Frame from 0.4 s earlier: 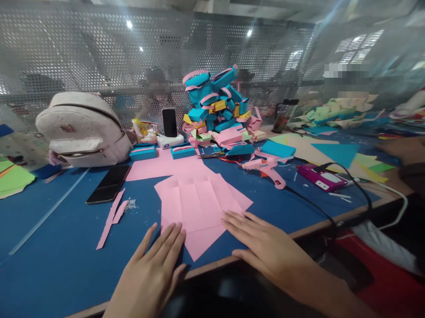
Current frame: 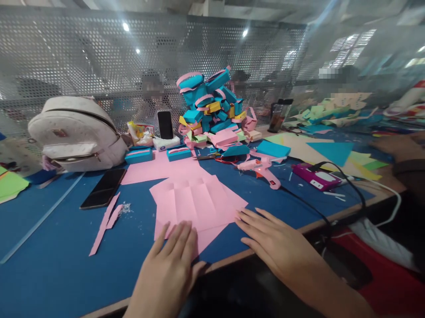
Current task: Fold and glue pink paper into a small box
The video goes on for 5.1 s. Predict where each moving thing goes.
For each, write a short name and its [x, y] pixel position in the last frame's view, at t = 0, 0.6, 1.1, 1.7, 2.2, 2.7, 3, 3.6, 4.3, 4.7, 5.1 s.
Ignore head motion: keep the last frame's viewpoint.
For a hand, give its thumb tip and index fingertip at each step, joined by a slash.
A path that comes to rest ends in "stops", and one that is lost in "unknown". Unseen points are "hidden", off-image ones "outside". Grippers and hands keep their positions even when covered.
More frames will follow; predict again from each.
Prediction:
creased pink paper sheet: [195, 205] [195, 206] [197, 207] [196, 200] [192, 205] [190, 206] [192, 204] [194, 235] [186, 194] [185, 177] [186, 182]
left hand: [205, 255]/[200, 230] [195, 259]/[193, 234] [167, 270]/[165, 248] [166, 245]/[168, 220] [166, 241]/[178, 227] [163, 245]/[178, 235] [165, 246]/[180, 234] [145, 227]/[141, 215] [157, 191]/[154, 182] [165, 169]/[162, 168] [166, 178]/[165, 179]
right hand: [243, 235]/[232, 226] [236, 246]/[222, 223] [246, 237]/[237, 229] [232, 206]/[224, 186] [227, 209]/[218, 191] [227, 209]/[213, 202] [228, 209]/[216, 188] [244, 235]/[233, 255] [225, 175]/[231, 148] [202, 162]/[201, 160] [202, 163]/[203, 164]

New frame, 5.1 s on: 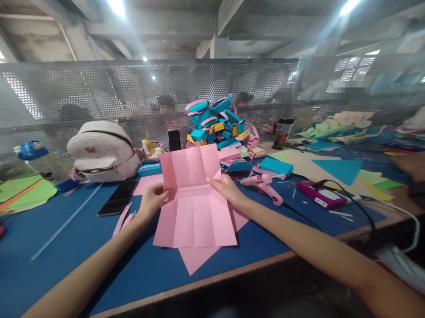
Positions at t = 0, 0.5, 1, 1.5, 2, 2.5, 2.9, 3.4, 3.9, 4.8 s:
creased pink paper sheet: [193, 194] [192, 196] [194, 198] [198, 199] [196, 207] [198, 217] [194, 206] [179, 190] [179, 185] [186, 182]
left hand: [175, 190]/[174, 190] [171, 195]/[172, 193] [172, 193]/[169, 181] [178, 193]/[176, 190] [178, 188]/[170, 174] [181, 194]/[181, 192] [175, 188]/[176, 187] [168, 187]/[167, 194] [172, 187]/[171, 190] [182, 196]/[184, 179]
right hand: [207, 177]/[208, 178] [206, 179]/[207, 181] [206, 180]/[208, 182] [206, 181]/[211, 186] [203, 185]/[217, 191] [201, 189]/[212, 196] [208, 177]/[207, 159] [181, 203]/[178, 204] [180, 200]/[176, 203] [178, 192]/[176, 192]

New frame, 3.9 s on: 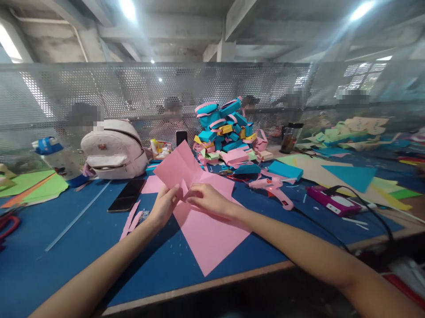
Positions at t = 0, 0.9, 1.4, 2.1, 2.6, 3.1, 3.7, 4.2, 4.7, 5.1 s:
creased pink paper sheet: [189, 184] [196, 181] [196, 178] [195, 182] [196, 186] [197, 194] [205, 192] [195, 213] stops
left hand: [183, 185]/[182, 189] [193, 195]/[195, 178] [190, 190]/[192, 176] [187, 192]/[196, 187] [187, 194]/[194, 193] [187, 193]/[197, 185] [216, 234]/[246, 219] [186, 211]/[192, 215] [200, 222]/[209, 218] [208, 212]/[210, 215]
right hand: [189, 199]/[186, 202] [188, 191]/[187, 190] [190, 184]/[189, 186] [189, 186]/[189, 188] [188, 188]/[187, 180] [190, 186]/[190, 187] [198, 151]/[199, 153] [208, 192]/[213, 195] [214, 206]/[212, 207] [214, 199]/[214, 202]

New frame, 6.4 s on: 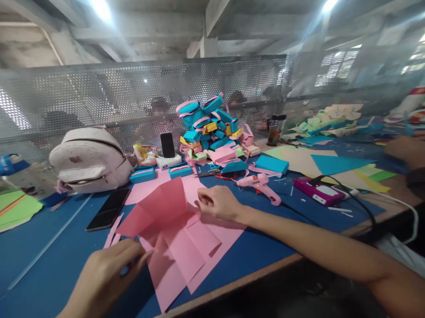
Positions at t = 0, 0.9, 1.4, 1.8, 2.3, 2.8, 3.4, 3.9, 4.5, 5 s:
creased pink paper sheet: [174, 231] [183, 226] [197, 203] [172, 190] [178, 204] [181, 213] [179, 218] [181, 217] [180, 222] [182, 229]
left hand: [146, 254]/[141, 264] [168, 179]/[173, 183] [175, 249]/[170, 210] unknown
right hand: [197, 202]/[207, 205] [173, 185]/[167, 171] [189, 159]/[189, 162] [189, 175]/[194, 177] [192, 185]/[199, 189] [188, 190]/[191, 193] [176, 197]/[173, 194] [180, 187]/[181, 182] [180, 196]/[186, 199] [175, 205]/[171, 203]

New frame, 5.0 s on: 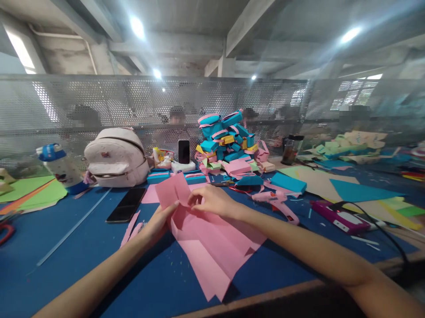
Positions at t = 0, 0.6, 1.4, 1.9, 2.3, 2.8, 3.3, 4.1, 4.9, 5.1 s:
creased pink paper sheet: [201, 231] [199, 231] [200, 230] [192, 226] [192, 188] [192, 193] [190, 197] stops
left hand: [181, 200]/[186, 199] [180, 202]/[182, 201] [182, 197]/[179, 187] [171, 177]/[172, 171] unknown
right hand: [194, 207]/[190, 205] [188, 201]/[187, 202] [186, 202]/[187, 188] [199, 199]/[196, 196] [208, 196]/[211, 197] [204, 198]/[202, 198] [206, 214]/[210, 213] [204, 217]/[213, 223] [204, 216]/[212, 223] [204, 214]/[208, 222]

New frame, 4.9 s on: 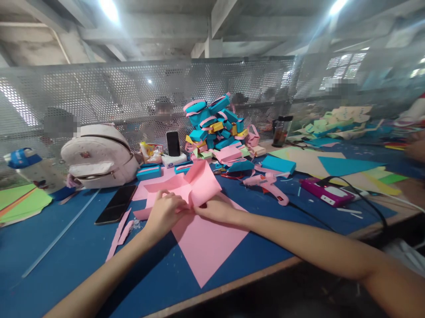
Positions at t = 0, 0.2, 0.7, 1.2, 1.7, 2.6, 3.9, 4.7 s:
creased pink paper sheet: [181, 190] [180, 190] [179, 188] [178, 189] [179, 180] [196, 214] [192, 212] [193, 209]
left hand: [192, 207]/[188, 212] [192, 210]/[187, 212] [189, 206]/[185, 207] [190, 207]/[186, 209] [179, 201]/[180, 204] [184, 236]/[194, 230] unknown
right hand: [195, 207]/[202, 214] [194, 206]/[199, 213] [193, 208]/[195, 213] [193, 208]/[193, 215] [204, 190]/[207, 198] [220, 237]/[205, 229] [213, 230]/[198, 227] [188, 227]/[189, 229]

